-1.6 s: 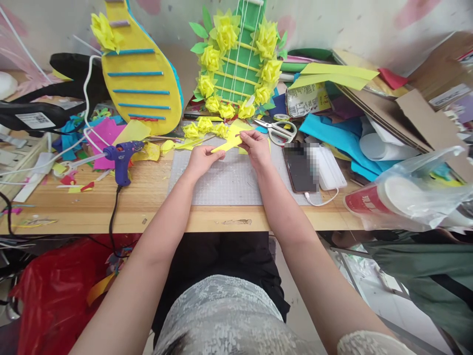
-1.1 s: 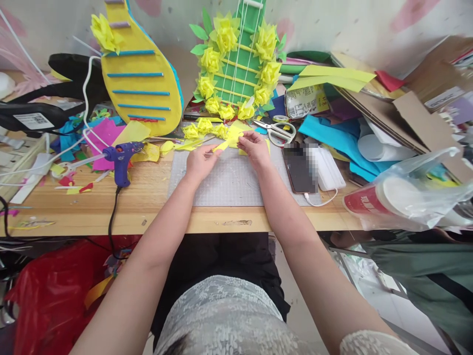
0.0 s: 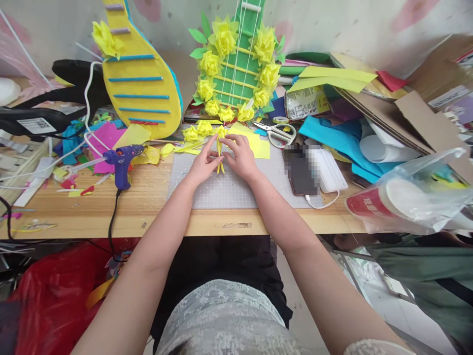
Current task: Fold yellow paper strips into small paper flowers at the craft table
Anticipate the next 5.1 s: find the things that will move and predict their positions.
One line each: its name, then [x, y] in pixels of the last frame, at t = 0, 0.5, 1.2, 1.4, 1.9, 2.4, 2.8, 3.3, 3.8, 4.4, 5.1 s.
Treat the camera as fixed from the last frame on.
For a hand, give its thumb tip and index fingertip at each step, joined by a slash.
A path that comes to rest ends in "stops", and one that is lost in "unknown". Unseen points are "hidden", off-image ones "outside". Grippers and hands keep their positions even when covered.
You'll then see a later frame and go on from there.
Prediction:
left hand: [224, 158]/[217, 135] [221, 156]/[215, 138] [222, 155]/[218, 136] [215, 146]/[211, 133] [216, 155]/[218, 136] [217, 151]/[215, 137] [212, 144]/[212, 139] [219, 154]/[221, 149] [229, 169]/[228, 145] stops
right hand: [223, 151]/[217, 143] [224, 150]/[219, 140] [222, 152]/[218, 153] [223, 152]/[216, 152] [221, 158]/[215, 158] [223, 156]/[218, 155] [219, 160]/[214, 159] [227, 150]/[223, 149] [230, 147]/[229, 146] stops

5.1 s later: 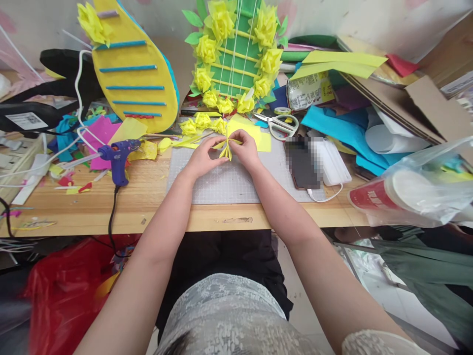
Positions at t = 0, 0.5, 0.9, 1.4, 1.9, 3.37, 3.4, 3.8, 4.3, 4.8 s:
left hand: [227, 160]/[229, 139] [220, 149]/[221, 144] [215, 146]/[216, 143] [215, 147]/[216, 145] [218, 149]/[218, 148] [216, 152]/[217, 150] [215, 152]/[216, 150] [209, 149]/[210, 148] [215, 153]/[213, 145] [215, 150]/[215, 150]
right hand: [230, 142]/[231, 140] [224, 146]/[225, 144] [217, 153]/[216, 140] [222, 150]/[218, 142] [223, 149]/[219, 147] [224, 150]/[223, 149] [225, 151]/[222, 149] [227, 149]/[224, 145] [227, 148]/[224, 148] [223, 150]/[219, 146]

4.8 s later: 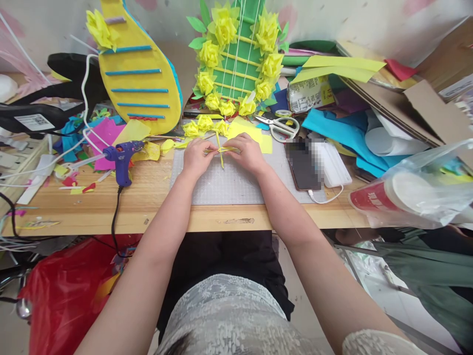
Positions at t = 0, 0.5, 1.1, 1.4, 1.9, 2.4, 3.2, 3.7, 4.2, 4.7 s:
thin wooden stick: hidden hidden hidden hidden [208, 141] [213, 141] [223, 142] [226, 146] stops
left hand: [217, 151]/[217, 151] [215, 151]/[216, 150] [209, 150]/[211, 148] [190, 143]/[191, 137] [196, 143]/[196, 144] [213, 145]/[212, 147] [219, 154]/[217, 145] [218, 156]/[216, 146] stops
right hand: [225, 152]/[221, 148] [226, 150]/[221, 147] [232, 148]/[227, 145] [230, 150]/[224, 144] [229, 142]/[226, 137] [224, 144]/[219, 136] [228, 149]/[229, 152] [227, 148]/[226, 146] [224, 145]/[220, 144] [224, 148]/[220, 146]

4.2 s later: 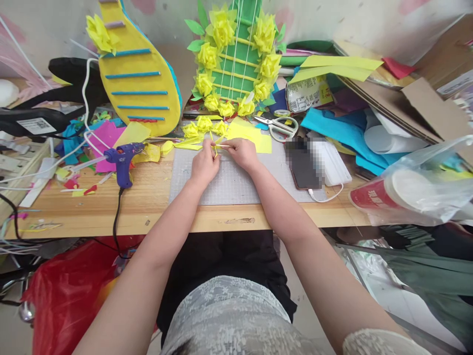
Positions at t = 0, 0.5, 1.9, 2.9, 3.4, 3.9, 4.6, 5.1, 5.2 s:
folded yellow paper piece: [215, 146] [215, 145] [230, 136] [244, 130] stops
thin wooden stick: [222, 146] [222, 147] [236, 140] [259, 134] [236, 160] stops
small yellow paper flower: [220, 128] [220, 128] [220, 128] [220, 128] [220, 128] [222, 146] [218, 145] [218, 123] [224, 120]
left hand: [217, 157]/[215, 145] [216, 157]/[216, 147] [206, 146]/[204, 143] [226, 138]/[229, 121] [220, 134]/[219, 126] [215, 137]/[221, 137] [225, 144]/[223, 136] [223, 129]/[221, 117] [227, 124]/[228, 115]
right hand: [224, 146]/[220, 144] [223, 149]/[219, 146] [230, 140]/[234, 144] [252, 137]/[251, 136] [244, 136]/[241, 131] [223, 149]/[225, 134] [223, 143]/[225, 134] [249, 129]/[253, 125] [245, 135]/[251, 132]

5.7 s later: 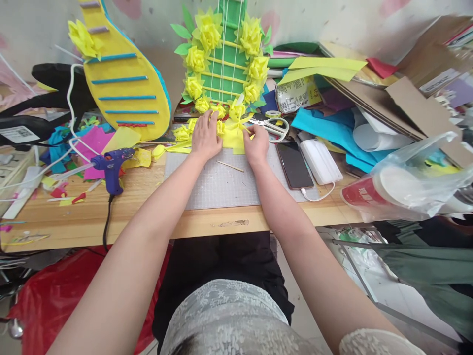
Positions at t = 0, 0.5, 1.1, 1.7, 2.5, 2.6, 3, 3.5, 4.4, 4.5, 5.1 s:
folded yellow paper piece: [239, 123] [201, 160] [201, 153] [204, 153] [206, 161] [206, 162] [207, 161] stops
thin wooden stick: [231, 166] [232, 160] [234, 152] [212, 150] [211, 156] [211, 157] [210, 155] [209, 153] stops
left hand: [224, 136]/[222, 118] [193, 158]/[186, 145] [200, 162]/[198, 149] [210, 157]/[207, 143] [210, 164]/[212, 160] [209, 165]/[211, 161] [207, 164]/[210, 158] [208, 163]/[210, 155] [207, 161]/[209, 150] stops
right hand: [246, 131]/[245, 133] [212, 160]/[214, 160] [233, 147]/[232, 150] [216, 154]/[213, 154] [217, 161]/[213, 160] [218, 161]/[214, 162] [215, 163]/[215, 160] [215, 158]/[212, 158] stops

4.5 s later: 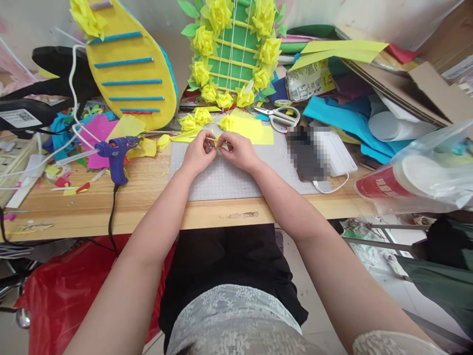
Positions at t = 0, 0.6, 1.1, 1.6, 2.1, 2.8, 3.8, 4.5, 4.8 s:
left hand: [213, 151]/[215, 139] [213, 150]/[214, 138] [213, 148]/[214, 132] [212, 145]/[212, 131] [217, 141]/[212, 122] [213, 148]/[214, 127] [219, 147]/[215, 132] [223, 146]/[215, 134] [223, 145]/[217, 141]
right hand: [222, 149]/[218, 147] [221, 147]/[220, 146] [223, 145]/[219, 144] [225, 144]/[220, 144] [223, 142]/[221, 142] [226, 146]/[225, 145] [224, 147]/[228, 137] [221, 141]/[223, 142] [220, 142]/[221, 144]

